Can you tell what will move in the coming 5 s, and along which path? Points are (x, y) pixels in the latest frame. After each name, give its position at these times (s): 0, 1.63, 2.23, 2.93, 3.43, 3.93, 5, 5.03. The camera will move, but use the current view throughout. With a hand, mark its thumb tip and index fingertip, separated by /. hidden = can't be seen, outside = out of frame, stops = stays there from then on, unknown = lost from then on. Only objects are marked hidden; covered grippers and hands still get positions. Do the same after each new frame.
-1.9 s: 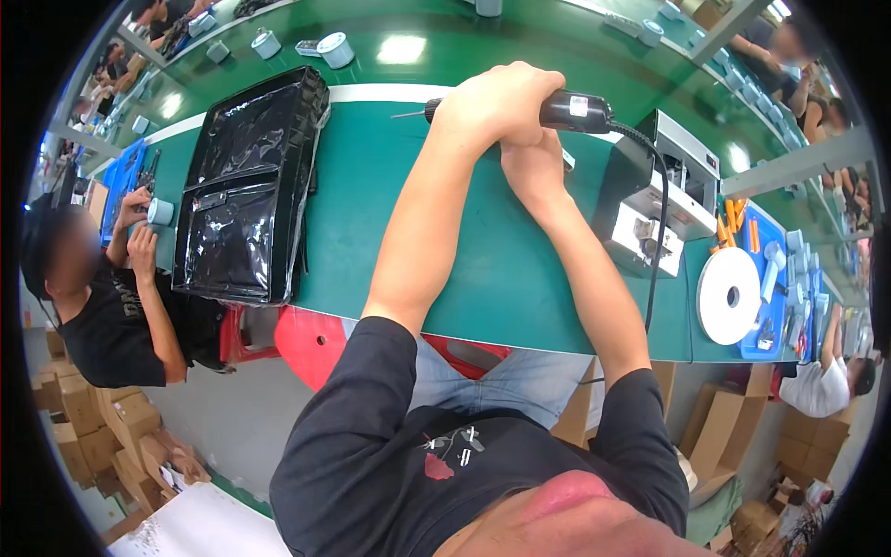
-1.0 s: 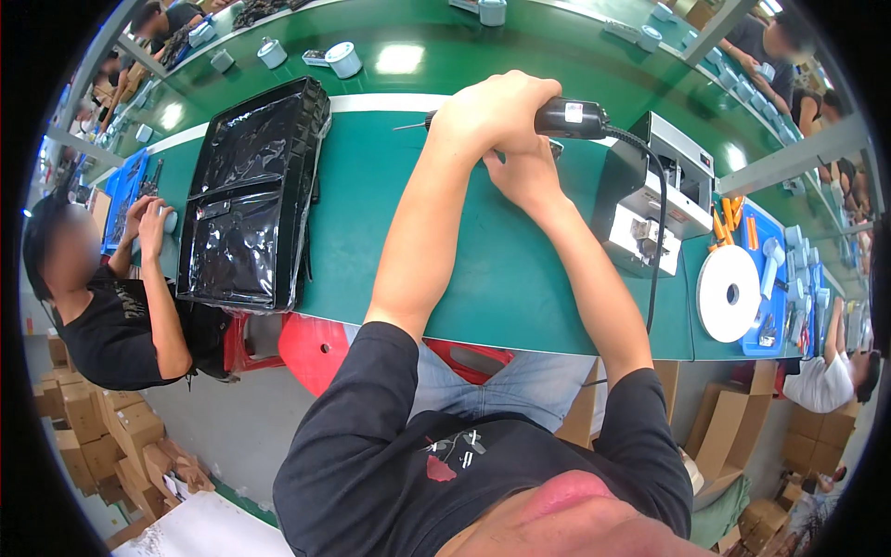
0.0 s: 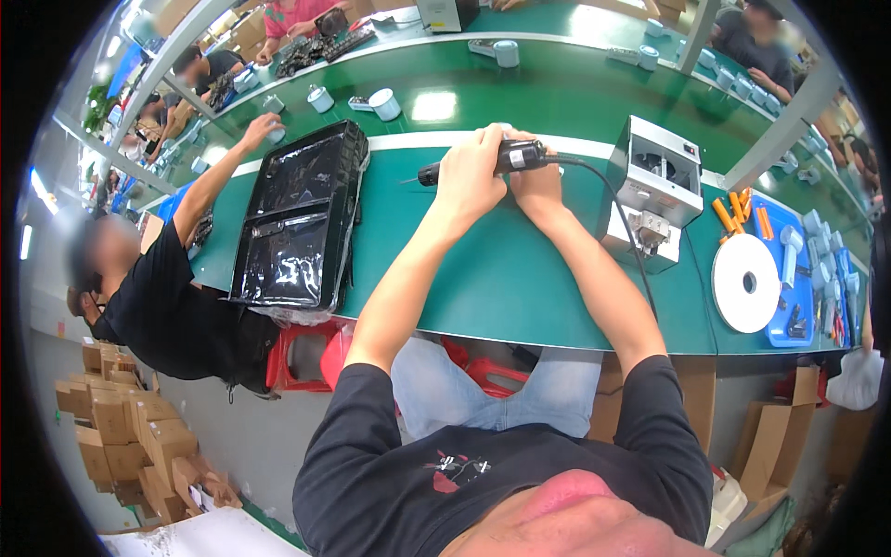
black corded electric screwdriver: (484, 163) (480, 177) (475, 188) (465, 187) stops
light blue handheld fan: (377, 104) (377, 104) (377, 104) (377, 104) (377, 104) (411, 101) (458, 321) (459, 318)
left hand: (489, 169)/(501, 142) (489, 178)/(493, 158) (492, 188)/(493, 163) (487, 191)/(479, 161) (462, 204)/(465, 163) (394, 104)/(405, 82) (483, 281)/(434, 233) (485, 281)/(436, 233)
right hand: (514, 152)/(508, 137) (520, 171)/(523, 141) (529, 156)/(502, 157) (511, 158)/(491, 158) (520, 157)/(490, 162) (472, 182)/(478, 174) (468, 181)/(478, 166) (469, 182)/(478, 166)

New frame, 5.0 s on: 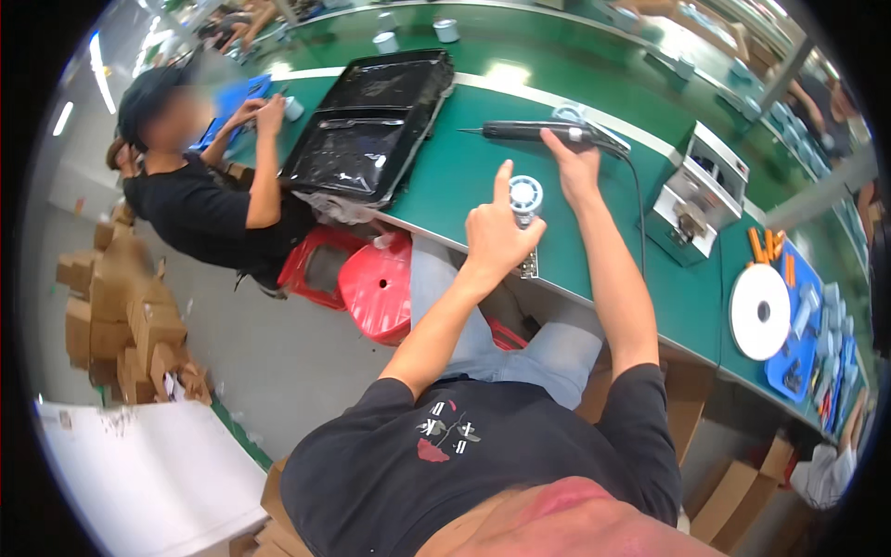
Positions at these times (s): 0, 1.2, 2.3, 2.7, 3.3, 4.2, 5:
black corded electric screwdriver: (539, 132) (759, 200) (733, 170) (759, 197) (638, 138) (617, 144) (748, 188)
light blue handheld fan: (525, 216) (572, 206) stops
left hand: (536, 218)/(505, 161) (577, 271)/(582, 231) (580, 275)/(586, 236) (577, 273)/(584, 235) (580, 273)/(583, 235) (580, 275)/(585, 238) (584, 270)/(594, 243)
right hand: (544, 133)/(555, 123) (794, 144)/(785, 158) (763, 97)/(758, 106) (789, 134)/(783, 146) (648, 68)/(647, 84) (617, 74)/(624, 91) (778, 121)/(772, 139)

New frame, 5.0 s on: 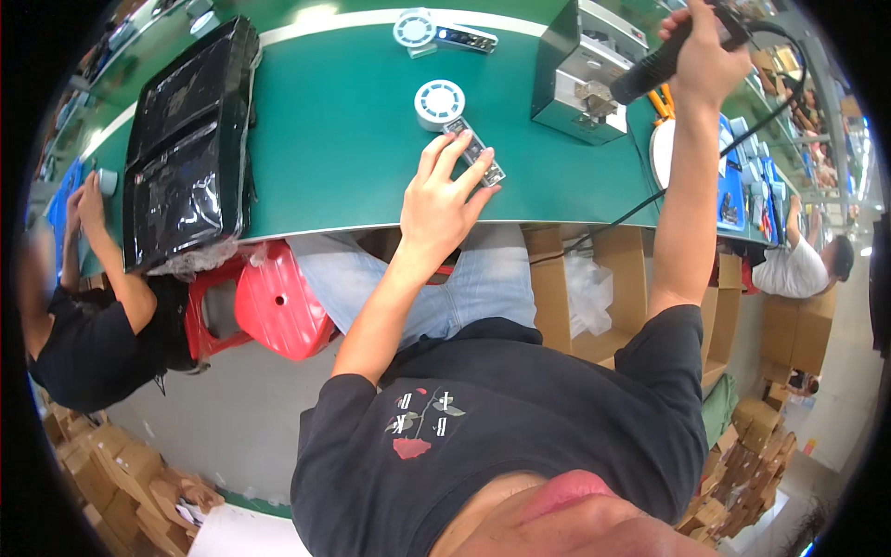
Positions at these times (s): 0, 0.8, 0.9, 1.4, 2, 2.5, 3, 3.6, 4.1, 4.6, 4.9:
black corded electric screwdriver: (670, 58) (584, 120) (585, 120) (575, 136) (561, 147) (545, 151) (556, 150) (682, 69) (641, 130) (608, 126) (605, 128)
left hand: (491, 187)/(492, 155) (495, 186)/(492, 154) (495, 186)/(492, 154) (494, 187)/(492, 155) (493, 189)/(497, 157) (495, 189)/(497, 157) (494, 189)/(497, 157) (491, 187)/(485, 150) (493, 187)/(476, 166) (495, 187)/(474, 174) (493, 187)/(472, 180)
right hand: outside/(694, 9) (615, 51)/(613, 50) (610, 51)/(609, 49) (589, 71)/(598, 69) (606, 129)/(600, 75) (610, 193)/(599, 121) (640, 172)/(613, 114) (716, 10)/(710, 17) (683, 76)/(680, 71) (651, 73)/(650, 63) (648, 74)/(644, 62)

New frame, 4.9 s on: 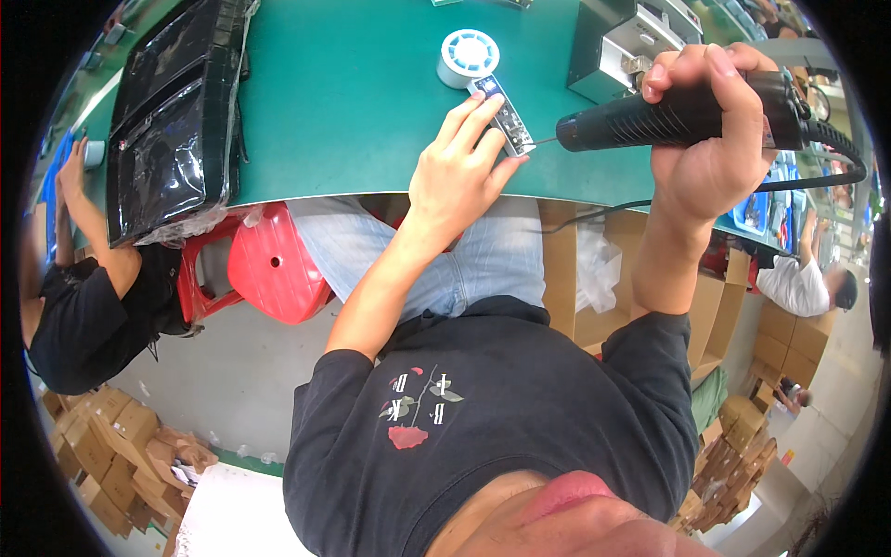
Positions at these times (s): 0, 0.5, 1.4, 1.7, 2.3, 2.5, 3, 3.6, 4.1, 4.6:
black corded electric screwdriver: (671, 118) (667, 112) (766, 81) (745, 68) outside outside outside (706, 131) (633, 214) (621, 205)
light blue handheld fan: (483, 81) (485, 81) (488, 80) (486, 78) (478, 83) (477, 82) (477, 83) (487, 85) (542, 108) outside
left hand: (518, 157)/(494, 148) (518, 158)/(494, 151) (514, 158)/(488, 156) (516, 159)/(488, 156) (520, 158)/(493, 155) (520, 158)/(493, 154) (521, 158)/(494, 155) (519, 155)/(492, 150) (488, 100)/(452, 82) outside
right hand: (732, 72)/(728, 57) (700, 57)/(703, 42) unknown

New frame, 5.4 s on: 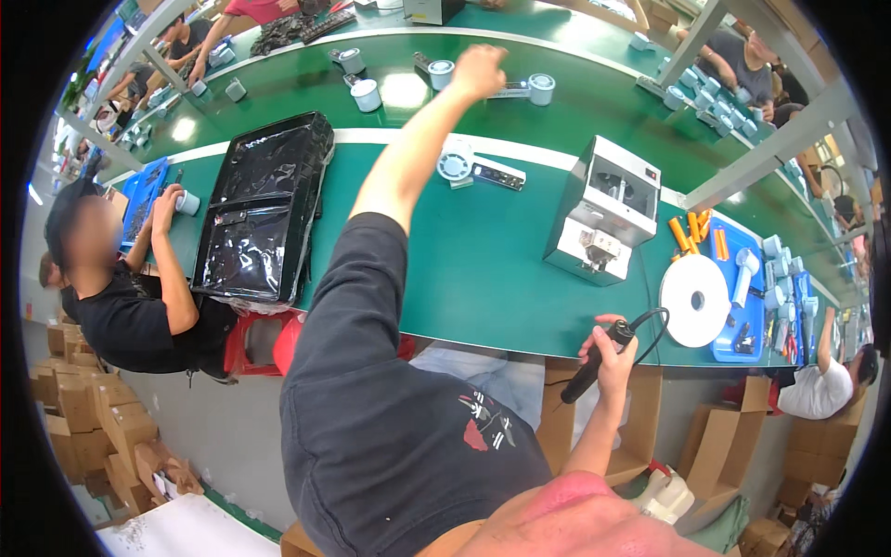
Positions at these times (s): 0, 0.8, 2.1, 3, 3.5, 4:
black corded electric screwdriver: (596, 361) (599, 360) (598, 358) (559, 266) (538, 249) (535, 248)
light blue handheld fan: (473, 168) (473, 168) (472, 158) (522, 177) (517, 174) (513, 167)
light blue handheld fan: (437, 72) (406, 94) (489, 253) stops
left hand: (493, 72)/(496, 55) (387, 103)/(380, 75) (472, 170)/(459, 129) (547, 186)/(547, 150) (547, 174)/(546, 157) (547, 174)/(544, 158)
right hand: (594, 326)/(595, 319) (596, 326)/(592, 319) (597, 322)/(593, 314) (589, 197)/(565, 219) (572, 176)/(542, 192) (564, 176)/(544, 188)

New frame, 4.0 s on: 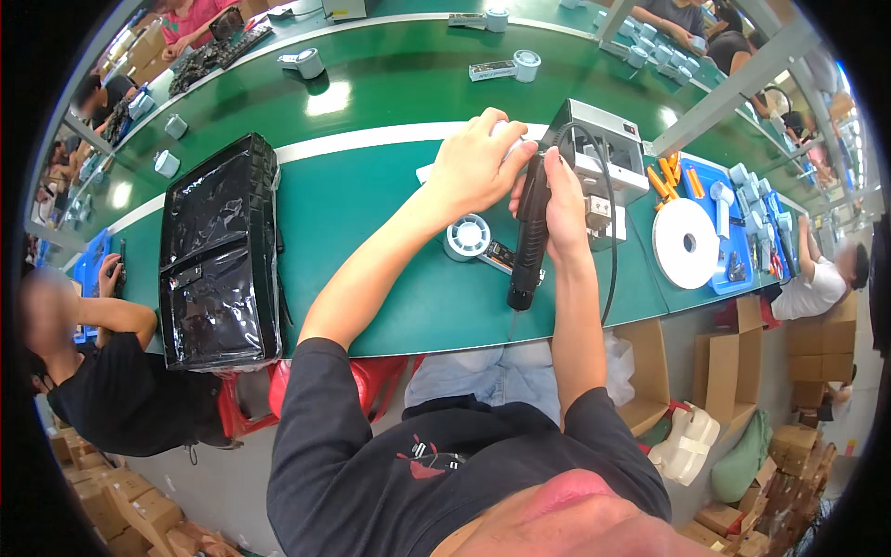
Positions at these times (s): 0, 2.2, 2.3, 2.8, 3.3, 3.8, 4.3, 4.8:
black corded electric screwdriver: (533, 230) (517, 233) (516, 233) (513, 235) (512, 235) (514, 240) (502, 243) (506, 241)
left hand: (530, 149)/(521, 132) (522, 144)/(520, 126) (522, 145)/(519, 127) (516, 146)/(514, 129) (512, 146)/(513, 130) (528, 157)/(526, 152) (515, 151)/(510, 154) (519, 148)/(510, 144)
right hand: (550, 148)/(528, 164) (544, 156)/(511, 149) (536, 157)/(514, 153) (538, 156)/(508, 147) (531, 157)/(509, 146) (547, 159)/(524, 135) (536, 158)/(516, 136) (532, 162)/(517, 133)

